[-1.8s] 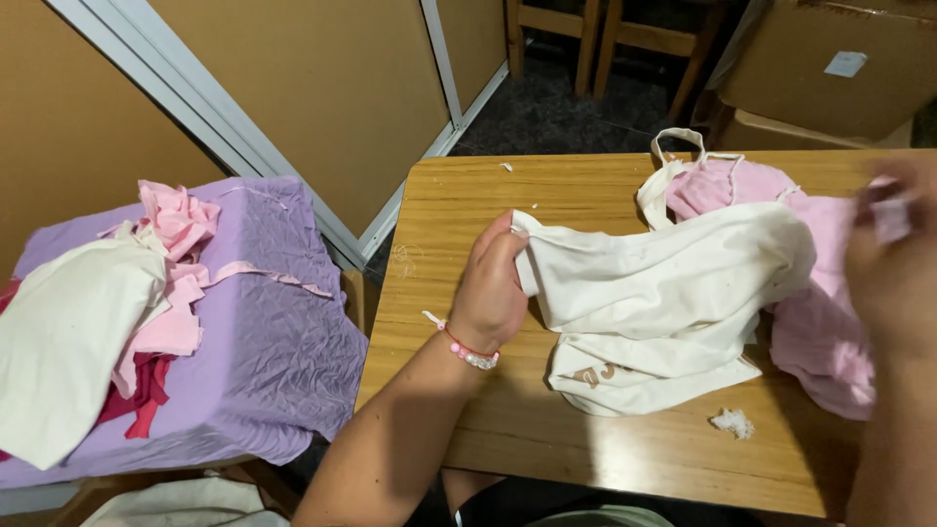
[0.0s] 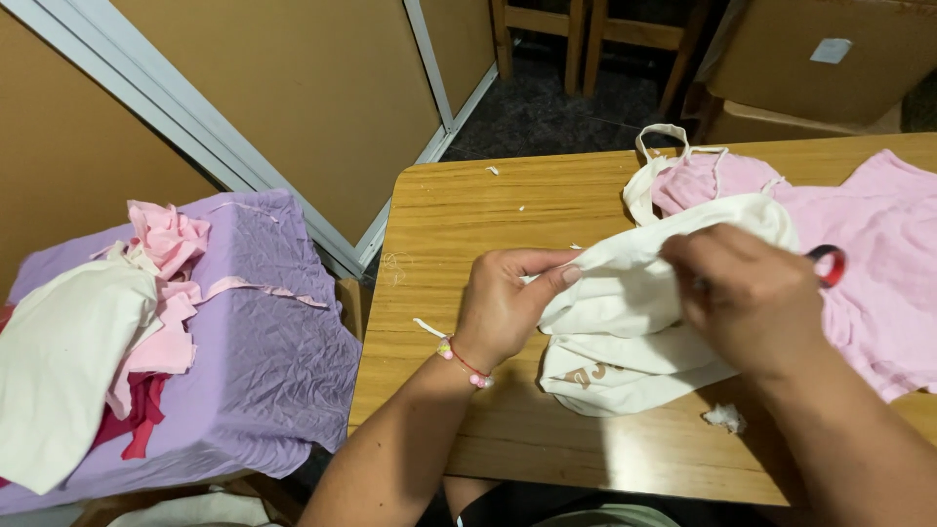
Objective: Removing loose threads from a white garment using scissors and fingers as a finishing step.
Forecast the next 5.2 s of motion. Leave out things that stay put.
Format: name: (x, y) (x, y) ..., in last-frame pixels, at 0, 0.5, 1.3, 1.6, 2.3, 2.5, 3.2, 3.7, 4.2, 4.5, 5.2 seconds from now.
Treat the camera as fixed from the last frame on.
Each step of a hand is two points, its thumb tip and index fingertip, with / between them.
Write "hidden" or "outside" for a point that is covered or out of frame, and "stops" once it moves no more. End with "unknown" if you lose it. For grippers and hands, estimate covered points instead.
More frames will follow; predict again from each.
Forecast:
white garment: (644, 310) (654, 306) (629, 321) (619, 323) (644, 310) (650, 315) (628, 323) (647, 323) (647, 327) (618, 341) (635, 332)
red and black scissors: (820, 269) (807, 282) (786, 302) (769, 303) hidden hidden (787, 285) (784, 292) (781, 299) (780, 304) (850, 304)
left hand: (576, 271)/(582, 256) (545, 251)/(562, 244) (573, 261)/(574, 264) (577, 260)/(577, 267) (532, 235)/(556, 254) (575, 263)/(534, 285) (569, 258)/(532, 277) (559, 255)/(564, 253) (579, 270)/(589, 282) (579, 270)/(589, 281) (577, 266)/(576, 289)

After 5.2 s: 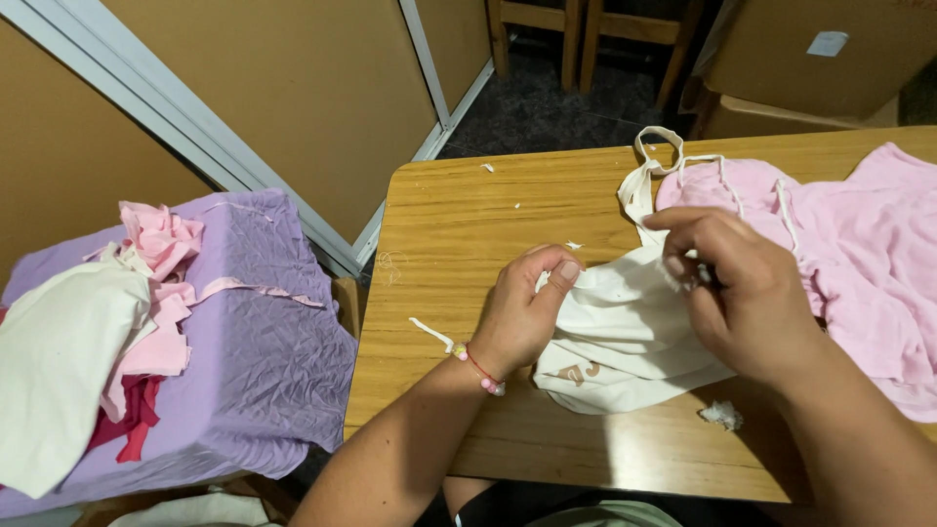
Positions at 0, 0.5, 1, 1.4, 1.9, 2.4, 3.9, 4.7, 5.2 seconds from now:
white garment: (632, 328) (630, 328) (633, 325) (627, 331) (616, 338) (619, 339) (624, 334) stops
red and black scissors: (847, 298) (901, 298) (856, 294) (821, 290) (776, 293) (774, 282) hidden (769, 253) (752, 244)
left hand: (573, 263)/(573, 286) (557, 252)/(573, 274) (579, 263)/(577, 276) (576, 267)/(586, 270) (591, 278)/(598, 280) (607, 294)/(603, 301) (597, 286)/(604, 286) (578, 306)/(592, 310) (579, 307)/(597, 318)
right hand: (714, 293)/(682, 278) (700, 275)/(700, 230) (790, 224)/(757, 200) (689, 279)/(661, 238) (639, 295)/(622, 283) (643, 289)/(627, 280) (685, 274)/(659, 241) (652, 287)/(661, 292) (645, 311)/(649, 303)

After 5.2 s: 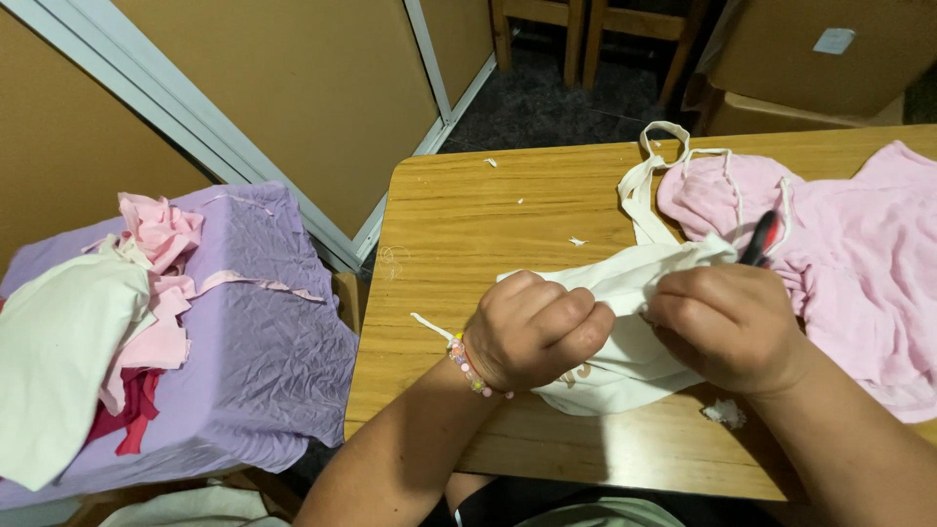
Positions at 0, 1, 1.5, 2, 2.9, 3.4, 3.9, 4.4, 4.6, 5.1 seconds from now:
white garment: (630, 331) (626, 325) (627, 331) (631, 329) (628, 333) (607, 339) (617, 335) (627, 332) stops
red and black scissors: (760, 243) (744, 253) (744, 251) (744, 252) (748, 261) (750, 266) (755, 254) (776, 246) (776, 248) (763, 247)
left hand: (583, 305)/(601, 315) (603, 320)/(606, 335) (602, 323)/(605, 340) (611, 326)/(608, 345) (585, 277)/(586, 269) (588, 272)/(584, 273) (601, 282)/(599, 279) (595, 277)/(593, 280) (595, 277)/(596, 279) (586, 303)/(606, 309)
right hand: (650, 310)/(653, 302) (635, 308)/(639, 309) (636, 325)/(625, 312) (637, 309)/(640, 310) (683, 270)/(673, 246) (606, 323)/(615, 269) (663, 294)/(626, 279) (694, 280)/(653, 267) (695, 283)/(655, 261) (663, 299)/(659, 295)

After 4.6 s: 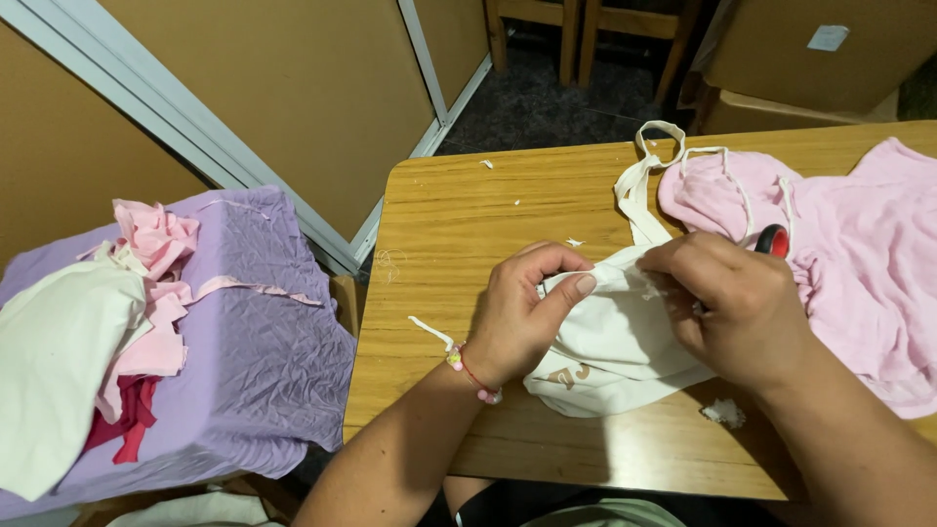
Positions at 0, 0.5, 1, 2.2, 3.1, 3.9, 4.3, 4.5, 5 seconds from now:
red and black scissors: (770, 246) (757, 245) hidden hidden hidden hidden (739, 290) (773, 279) (857, 254)
loose white thread: hidden hidden (652, 341) (647, 348) (642, 305) (677, 291) (725, 288) (699, 328) (707, 270)
left hand: (590, 278)/(591, 279) (581, 303)/(601, 309) (605, 351)/(589, 370) (600, 346)/(587, 365) (597, 333)/(589, 356) (589, 282)/(580, 283) (579, 270)/(563, 306) (577, 270)/(554, 303) (558, 258)/(569, 260)
right hand: (691, 281)/(650, 260) (658, 298)/(654, 294) (646, 309)/(627, 303) (633, 321)/(625, 316) (656, 285)/(659, 289) (682, 259)/(673, 253) (756, 262)/(711, 241) (698, 319)/(656, 306) (681, 267)/(725, 298)

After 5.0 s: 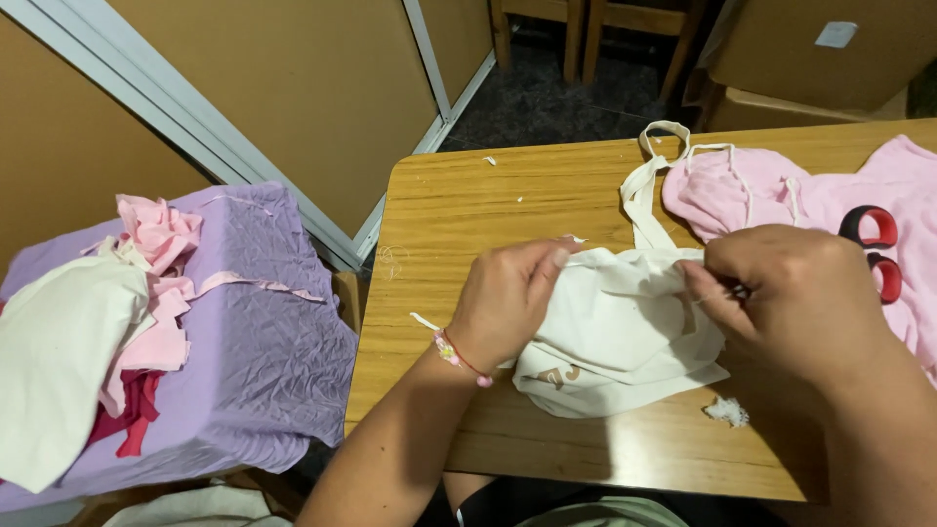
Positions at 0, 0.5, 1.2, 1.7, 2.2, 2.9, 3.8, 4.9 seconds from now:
red and black scissors: (867, 252) hidden hidden (807, 311) (804, 273) hidden hidden hidden
loose white thread: (713, 268) (718, 227) hidden hidden hidden hidden hidden hidden
left hand: (563, 255)/(574, 257) (546, 258)/(543, 269) (500, 246)/(498, 247) (592, 310)/(580, 313) (538, 245)/(535, 258) (572, 267)/(560, 278) (570, 328)/(570, 310) (532, 235)/(551, 265)
right hand: (688, 264)/(731, 296) (796, 193)/(807, 237) (916, 166)/(928, 152) (657, 309)/(612, 262) (646, 296)/(667, 298) (715, 381)/(726, 407) (776, 226)/(786, 192) (751, 239)/(780, 274)

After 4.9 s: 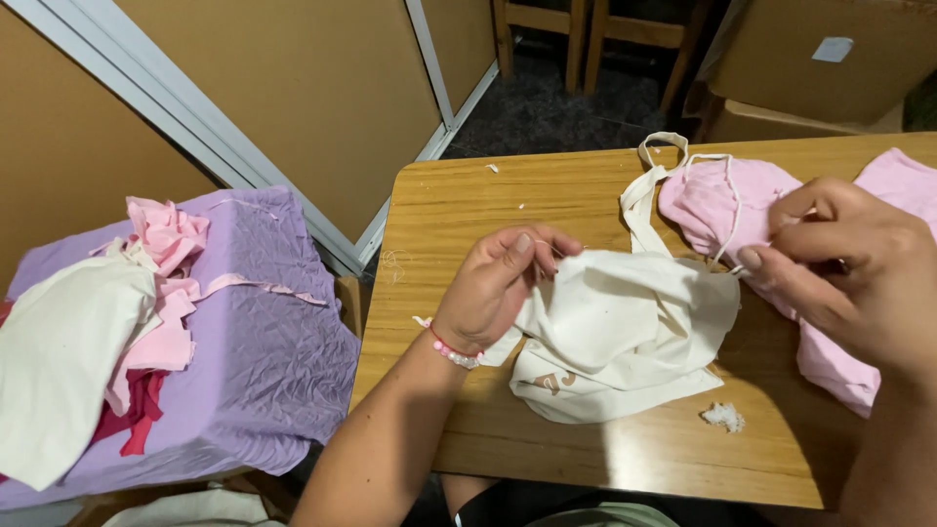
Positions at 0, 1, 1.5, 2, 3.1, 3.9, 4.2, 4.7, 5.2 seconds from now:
white garment: (624, 334) (615, 339) (604, 345) (600, 347) (604, 345) (612, 348) (617, 342) (615, 350) (615, 350)
red and black scissors: hidden (896, 260) (794, 292) (766, 318) (780, 305) hidden hidden hidden hidden
loose white thread: hidden hidden hidden hidden hidden (668, 281) (785, 197) (671, 256) (480, 128)
left hand: (533, 241)/(551, 270) (532, 235)/(542, 276) (577, 279)/(590, 317) (555, 260)/(564, 306) (648, 364)/(644, 279) (605, 294)/(609, 294) (540, 297)/(529, 294) (688, 276)/(661, 274) (449, 134)/(471, 131)
right hand: (744, 247)/(772, 280) (702, 281)/(743, 306) (624, 338)/(661, 318) (620, 328)/(647, 341) (646, 321)/(629, 315) (657, 309)/(675, 292) (784, 198)/(792, 205) (706, 319)/(658, 235) (794, 206)/(775, 191)

